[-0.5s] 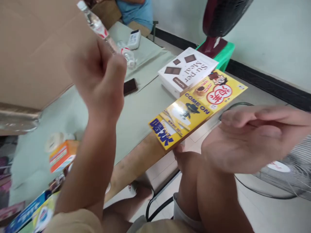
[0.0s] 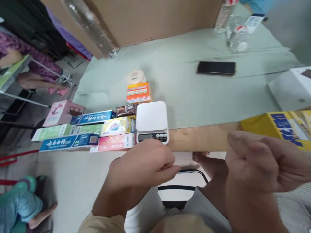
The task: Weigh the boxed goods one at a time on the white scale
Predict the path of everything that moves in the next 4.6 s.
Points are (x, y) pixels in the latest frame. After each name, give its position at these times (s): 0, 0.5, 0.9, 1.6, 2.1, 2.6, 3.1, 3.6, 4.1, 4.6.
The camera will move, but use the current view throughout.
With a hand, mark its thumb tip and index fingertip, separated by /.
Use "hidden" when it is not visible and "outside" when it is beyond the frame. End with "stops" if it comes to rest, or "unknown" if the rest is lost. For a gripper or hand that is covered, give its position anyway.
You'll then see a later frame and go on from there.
pink carton: (63, 113) (63, 113) (63, 113) (63, 115) (47, 111) (141, 122) (156, 111) (154, 113) (186, 88) (260, 84)
left hand: (176, 166)/(156, 169) (105, 152)/(83, 161) (50, 140)/(55, 138) (18, 155)/(40, 135) (20, 155)/(40, 137) (7, 150)/(44, 143) (143, 120)/(137, 109) (161, 129)/(134, 105) (201, 102)/(178, 77) (280, 93)/(262, 74)

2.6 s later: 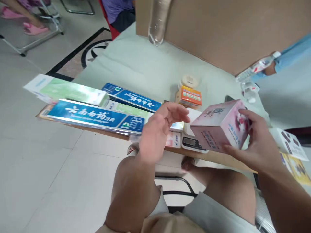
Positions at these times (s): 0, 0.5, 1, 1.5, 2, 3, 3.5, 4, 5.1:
pink carton: (221, 126) (214, 120) (206, 120) (250, 114) (264, 128) (261, 139) stops
orange pack: (190, 97) (190, 97) (190, 97) (190, 97) (190, 97) (190, 97) (190, 97) (190, 97) (209, 91)
left hand: (163, 107)/(185, 116) (225, 125)/(209, 113) (229, 137)/(207, 108) (270, 129)/(261, 106) (282, 138)/(273, 123) unknown
right hand: (217, 141)/(233, 106) (223, 132)/(228, 111) (223, 128)/(222, 119) (307, 133)/(305, 121) outside/(302, 142) outside (289, 140)/(278, 136) (213, 112)/(210, 103) (219, 106)/(212, 95)

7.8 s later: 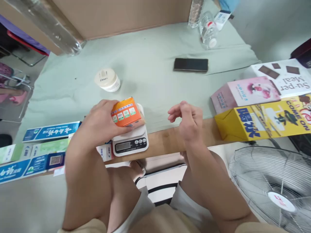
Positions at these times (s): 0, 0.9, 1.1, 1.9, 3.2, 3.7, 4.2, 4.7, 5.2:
orange pack: (124, 114) (227, 62) (233, 68) (228, 75) stops
blue toothpaste box: (27, 168) (27, 168) (27, 168) (27, 168) (27, 168) (27, 168) (17, 179) (20, 157) (132, 118)
left hand: (135, 126)/(125, 105) (233, 71)/(221, 58) (243, 75)/(226, 68) (268, 56)/(246, 55) unknown
right hand: (180, 98)/(168, 115) (243, 91)/(235, 91) (239, 92)/(234, 90) (238, 93)/(234, 93) (125, 179)/(112, 166) (93, 175)/(69, 181) (44, 180)/(38, 166) (52, 199)/(12, 199) (138, 139)/(143, 124)

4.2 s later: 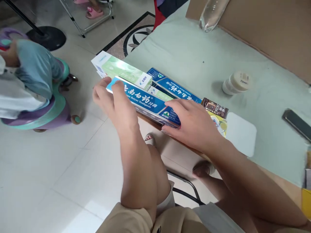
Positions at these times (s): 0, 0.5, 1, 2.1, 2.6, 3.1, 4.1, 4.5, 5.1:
blue toothpaste box: (143, 101) (212, 100) (267, 133) outside outside outside outside stops
right hand: (167, 122)/(164, 105) (234, 163)/(247, 146) (265, 156)/(269, 145) outside outside outside outside outside (285, 175)/(289, 172)

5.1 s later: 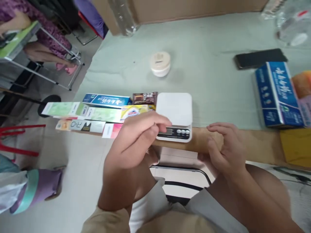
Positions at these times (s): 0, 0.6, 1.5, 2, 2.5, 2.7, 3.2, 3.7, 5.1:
blue toothpaste box: (107, 100) (101, 103) (169, 89) (178, 102) (181, 100) (181, 101) (181, 100) (218, 90) hidden
left hand: (160, 124)/(174, 130) (89, 103)/(105, 103) (75, 105)/(96, 113) (178, 116)/(176, 105) (186, 115)/(169, 95) (185, 114)/(170, 94) (190, 114)/(181, 97) (237, 113)/(208, 86) unknown
right hand: (209, 137)/(207, 133) (118, 109)/(115, 101) (180, 112)/(190, 93) (199, 113)/(196, 107) (205, 112)/(197, 108) (206, 110)/(195, 107) (192, 115)/(187, 104) (232, 114)/(221, 100) (267, 111)/(260, 97)

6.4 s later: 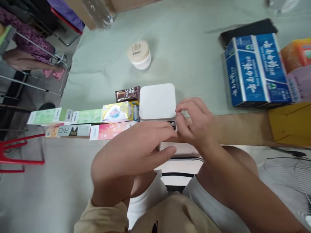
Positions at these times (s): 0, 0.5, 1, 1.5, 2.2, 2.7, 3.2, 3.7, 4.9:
yellow soap box: (117, 113) (118, 114) (116, 114) (146, 103) (154, 104) (158, 103) (233, 122) (253, 120) (279, 112)
left hand: (173, 141)/(177, 144) (97, 106)/(95, 103) (105, 110)/(106, 110) (143, 115)/(144, 107) (157, 114)/(153, 96) (158, 112)/(161, 94) (226, 124)/(232, 113) (224, 126)/(233, 117) (228, 117)/(231, 118)
right hand: (182, 112)/(177, 115) (127, 122)/(123, 108) (128, 121)/(120, 108) (158, 110)/(151, 97) (181, 99)/(174, 87) (191, 103)/(183, 93) (261, 153)/(252, 155) (234, 141)/(230, 145) (224, 136)/(235, 143)

